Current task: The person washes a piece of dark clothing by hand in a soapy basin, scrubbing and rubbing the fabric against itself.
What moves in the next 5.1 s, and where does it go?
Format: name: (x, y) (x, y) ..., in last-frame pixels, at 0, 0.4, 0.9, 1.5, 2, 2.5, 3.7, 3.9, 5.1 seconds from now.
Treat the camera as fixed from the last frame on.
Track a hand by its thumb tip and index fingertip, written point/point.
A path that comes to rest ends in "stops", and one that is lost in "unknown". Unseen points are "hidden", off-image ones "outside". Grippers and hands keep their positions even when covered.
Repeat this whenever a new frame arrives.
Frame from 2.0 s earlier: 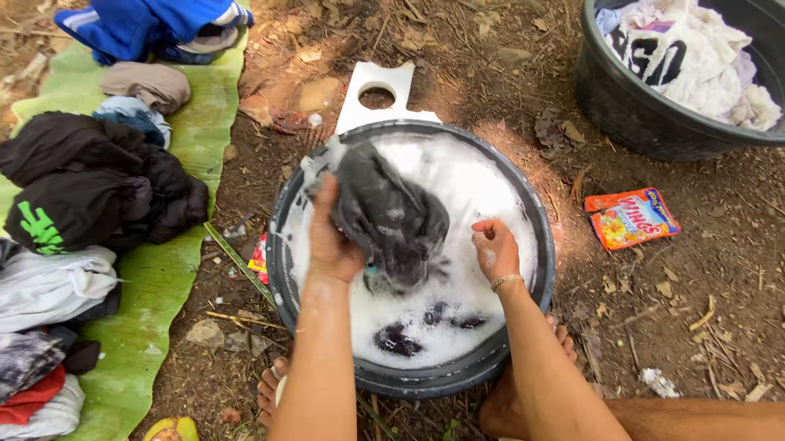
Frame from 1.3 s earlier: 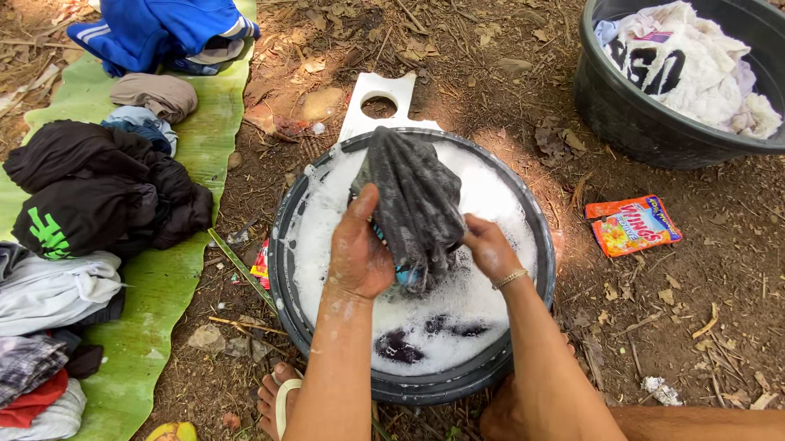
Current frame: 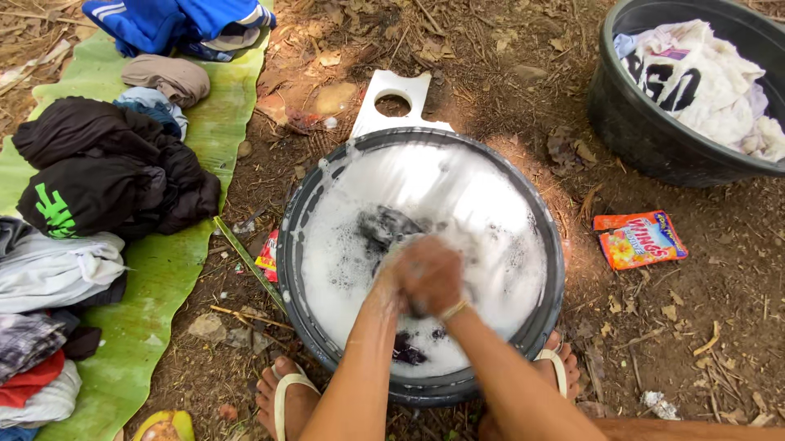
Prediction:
dark grey garment with blue patterned patch: (395, 239) (429, 235) (409, 213) (419, 225) (412, 235) (410, 236) (422, 228) (426, 226) (425, 252)
left hand: (415, 238)/(430, 242) (383, 192)/(404, 200) (349, 187)/(385, 182) (428, 233)/(443, 238) (347, 193)/(364, 198) (366, 211)/(389, 208) (398, 217)/(410, 219) (371, 205)/(398, 204) (425, 216)/(407, 210)
right hand: (405, 255)/(414, 268) (486, 214)/(494, 227) (458, 244)/(454, 234) (414, 247)/(423, 251) (496, 234)/(509, 237) (460, 237)/(462, 239) (475, 233)/(492, 207) (471, 243)/(477, 225) (458, 239)/(464, 217)

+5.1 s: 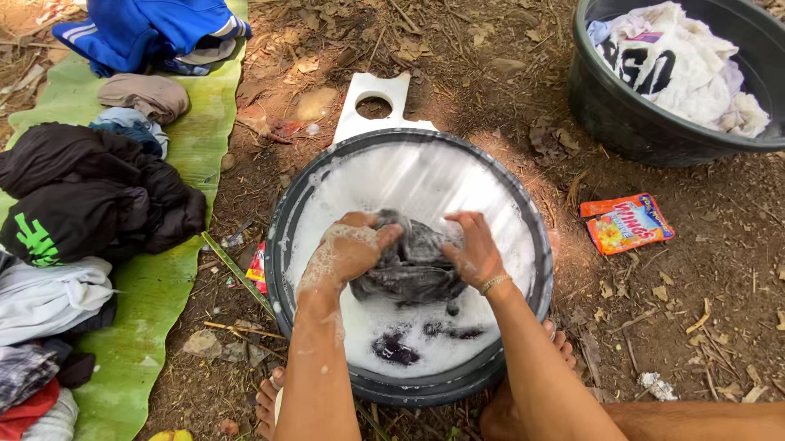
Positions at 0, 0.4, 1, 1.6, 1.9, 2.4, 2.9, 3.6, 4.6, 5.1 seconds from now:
dark grey garment with blue patterned patch: (408, 261) (389, 246) (383, 258) (413, 275) (406, 273) (421, 268) (407, 253) (385, 239) (360, 198) (353, 197)
left hand: (404, 225)/(387, 221) (331, 187)/(342, 185) (391, 241)/(409, 240) (386, 263)/(380, 264) (360, 235)/(374, 240) (408, 242)/(422, 250) (358, 225)/(349, 212) (359, 211)/(386, 222) (285, 176)/(356, 162) (276, 188)/(315, 158)
right hand: (440, 245)/(445, 223) (436, 241)/(425, 221) (387, 260)/(385, 248) (422, 261)/(428, 233) (432, 236)/(433, 240) (376, 269)/(387, 275) (445, 238)/(459, 234) (376, 255)/(393, 266) (433, 277)/(435, 247) (428, 247)/(431, 232)

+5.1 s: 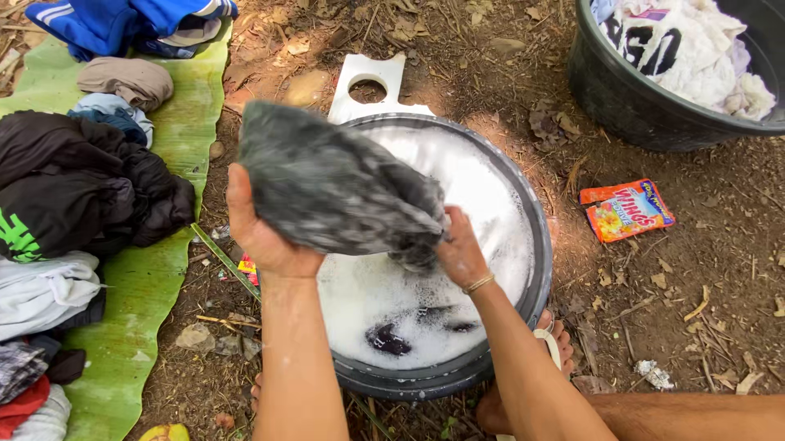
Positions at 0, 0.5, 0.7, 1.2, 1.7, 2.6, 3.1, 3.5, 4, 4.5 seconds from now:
dark grey garment with blue patterned patch: (343, 186) (409, 242) (395, 252) (382, 229) (372, 234) (389, 206) (387, 233) (390, 225) (385, 226) (391, 241)
left hand: (257, 178)/(300, 145) (401, 221)/(423, 215) (393, 216)/(405, 207) (351, 184)/(346, 180) (351, 210)/(366, 212) (387, 190)/(373, 198) (339, 233)/(335, 232) (366, 244)/(335, 235) (347, 228)/(360, 230) (361, 212)/(373, 213)
right hand: (423, 237)/(426, 221) (386, 248)/(392, 250) (367, 275)/(378, 247) (422, 245)/(431, 220) (399, 227)/(404, 240) (409, 240)/(424, 227) (446, 206)/(444, 196) (389, 246)/(389, 225) (349, 255)/(364, 251) (364, 230)/(380, 234)

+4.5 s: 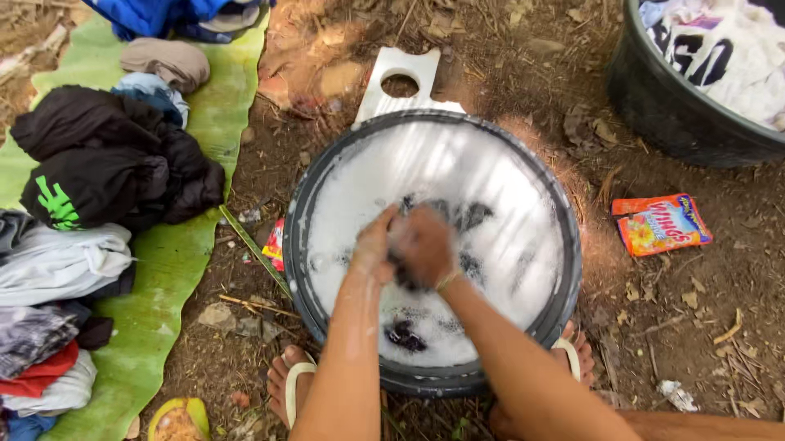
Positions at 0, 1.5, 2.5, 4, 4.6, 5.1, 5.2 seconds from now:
dark grey garment with blue patterned patch: (420, 239) (428, 230) (414, 229) (419, 226) (419, 231) (446, 209) (436, 212)
left hand: (392, 207)/(402, 209) (393, 184)/(402, 189) (398, 205)/(421, 210) (402, 205)/(420, 207) (354, 197)/(356, 205) (329, 175)/(341, 161) (363, 177)/(374, 148)
right hand: (395, 225)/(410, 231) (464, 201)/(472, 206) (387, 255)/(376, 249) (380, 272)/(384, 262) (478, 185)/(492, 184) (613, 155)/(606, 139) (558, 185)/(554, 169)

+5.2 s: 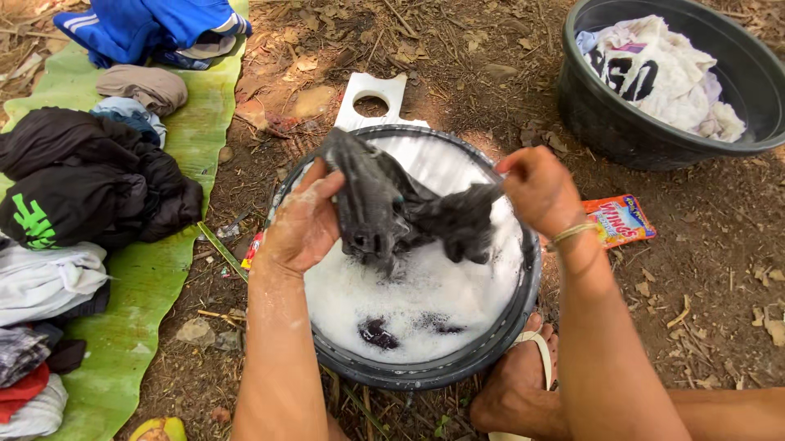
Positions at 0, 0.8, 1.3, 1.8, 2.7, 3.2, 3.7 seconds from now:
dark grey garment with blue patterned patch: (399, 206) (405, 217) (394, 226) (387, 210) (394, 235) (386, 263) (392, 273)
left hand: (332, 174)/(341, 149) (313, 153)/(326, 152) (331, 206)/(331, 180) (312, 177)/(345, 179) (358, 232)/(383, 229) (358, 209)/(371, 220) (351, 254)/(335, 254)
right hand: (503, 180)/(500, 167) (499, 149)/(472, 157) (471, 176)/(470, 180) (453, 250)/(462, 232) (362, 282)/(359, 242) (406, 245)/(420, 246) (413, 250)/(422, 219)

